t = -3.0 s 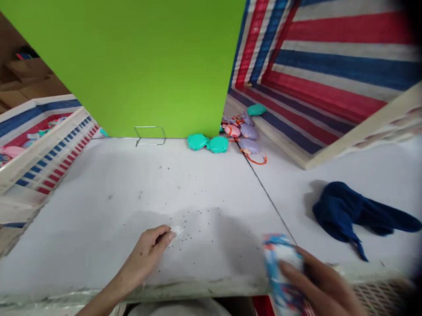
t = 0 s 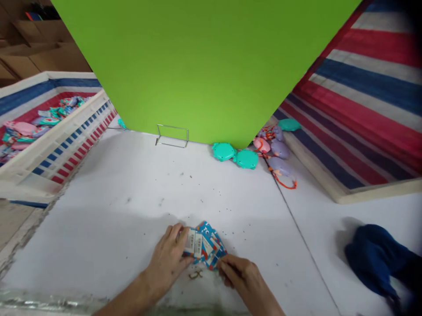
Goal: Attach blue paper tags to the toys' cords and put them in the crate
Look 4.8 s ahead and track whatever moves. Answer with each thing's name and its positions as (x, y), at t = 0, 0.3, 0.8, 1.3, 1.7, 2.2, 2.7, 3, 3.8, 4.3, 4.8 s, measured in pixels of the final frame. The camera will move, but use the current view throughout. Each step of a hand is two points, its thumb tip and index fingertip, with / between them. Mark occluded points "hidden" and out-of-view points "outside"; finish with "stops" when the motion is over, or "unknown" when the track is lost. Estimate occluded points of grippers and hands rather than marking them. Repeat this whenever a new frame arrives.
stack of blue paper tags: (204, 245) (204, 231) (207, 240) stops
blue paper tag with barcode: hidden hidden (201, 229) (200, 231) (203, 230) (208, 233) (210, 235) (211, 230) (202, 230) (206, 231) (213, 241)
left hand: (186, 254)/(190, 230) (190, 239)/(204, 225) (190, 237)/(199, 214) (190, 232)/(197, 232) (196, 228)/(198, 227) (199, 228)/(199, 233) (204, 234)/(204, 230) (203, 242)/(210, 219) (202, 241)/(205, 224) (208, 241)/(209, 226) (210, 236)/(213, 248)
right hand: (222, 261)/(224, 280) (220, 247)/(217, 257) (207, 220)/(201, 225) (206, 219)/(206, 229) (212, 220)/(214, 231) (216, 222)/(217, 233) (217, 222)/(217, 231) (219, 219)/(218, 230) (217, 231)/(213, 235) (224, 227)/(218, 228) (220, 231)/(215, 229)

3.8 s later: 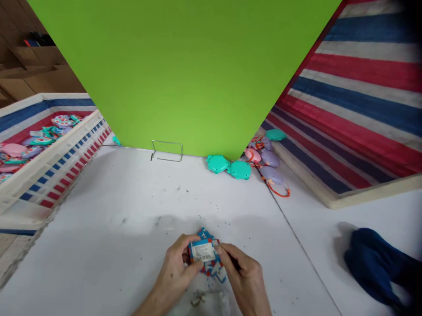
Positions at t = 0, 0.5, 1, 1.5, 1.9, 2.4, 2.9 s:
blue paper tag with barcode: (202, 251) (206, 252) (214, 263) (215, 256) (216, 258) (220, 261) (222, 270)
left hand: (203, 264)/(206, 243) (209, 264)/(209, 246) (211, 258)/(215, 271) (213, 265)/(213, 243) (216, 263)/(218, 266) (221, 267)/(218, 274) (226, 279)/(225, 288)
right hand: (218, 251)/(214, 255) (225, 246)/(219, 247) (221, 252)/(215, 249) (223, 264)/(218, 267) (226, 263)/(223, 271) (229, 267)/(227, 279) (231, 274)/(226, 278)

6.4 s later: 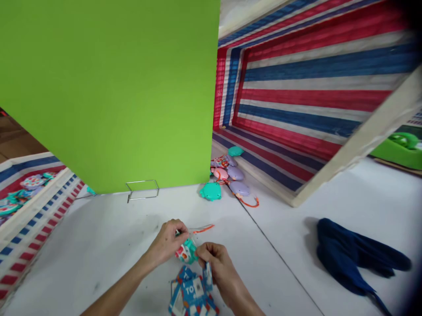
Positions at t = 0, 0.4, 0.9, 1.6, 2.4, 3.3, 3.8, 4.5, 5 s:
teal toy with orange cord: (187, 252) (189, 263) (184, 278) (199, 270) (208, 284) (204, 277) hidden hidden hidden
left hand: (187, 234)/(189, 239) (190, 245)/(191, 254) (191, 243)/(194, 253) (202, 241)/(205, 249) (229, 255)/(236, 266) (219, 259)/(224, 271) unknown
right hand: (196, 248)/(200, 261) (195, 248)/(198, 262) (196, 247)/(192, 255) (241, 262)/(241, 275) (233, 249)/(232, 251) (226, 258)/(222, 250) unknown

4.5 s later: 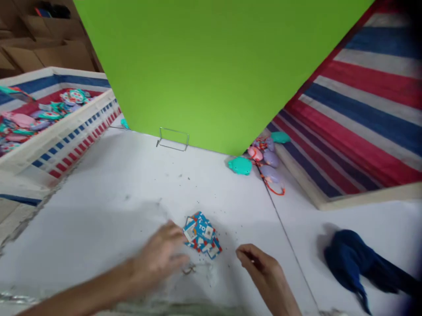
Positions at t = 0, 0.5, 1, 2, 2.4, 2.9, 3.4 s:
blue paper tag with barcode: hidden hidden hidden hidden hidden (204, 224) (216, 225)
bunch of clear plastic fasteners: (205, 270) (216, 269) (214, 262) hidden hidden hidden hidden
left hand: (180, 243)/(180, 238) (204, 262)/(205, 274) (207, 259)/(211, 268) (226, 251)/(222, 272) (223, 268)/(227, 289) (198, 234)/(205, 231) (218, 226)/(214, 237)
right hand: (238, 253)/(238, 260) (229, 268)/(219, 258) (221, 263)/(216, 270) (231, 266)/(223, 267) (229, 243)/(225, 252) (241, 249)/(240, 263) (227, 235)/(224, 249)

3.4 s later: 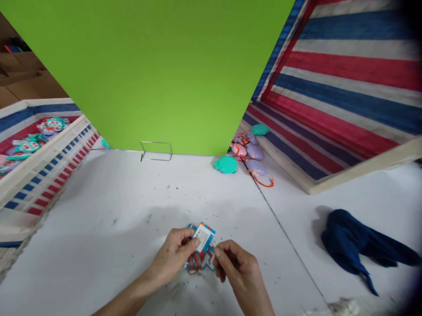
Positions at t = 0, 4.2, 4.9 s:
teal toy with orange cord: (226, 165) (241, 198) (239, 223)
left hand: (204, 239)/(203, 251) (241, 184)/(240, 190) (258, 224)/(260, 232)
right hand: (215, 247)/(215, 262) (264, 212)/(260, 220) (258, 223)/(249, 228)

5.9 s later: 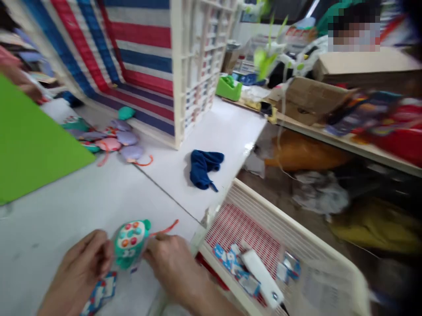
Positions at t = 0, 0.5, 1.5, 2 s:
blue paper tag with barcode: (135, 262) (103, 294) hidden hidden
teal toy with orange cord: (131, 241) (101, 260) (81, 272) hidden
left hand: (114, 234)/(106, 255) (103, 273)/(105, 282) (90, 286)/(94, 298) unknown
right hand: (151, 254)/(149, 263) (123, 257)/(125, 257) (96, 282)/(100, 277) unknown

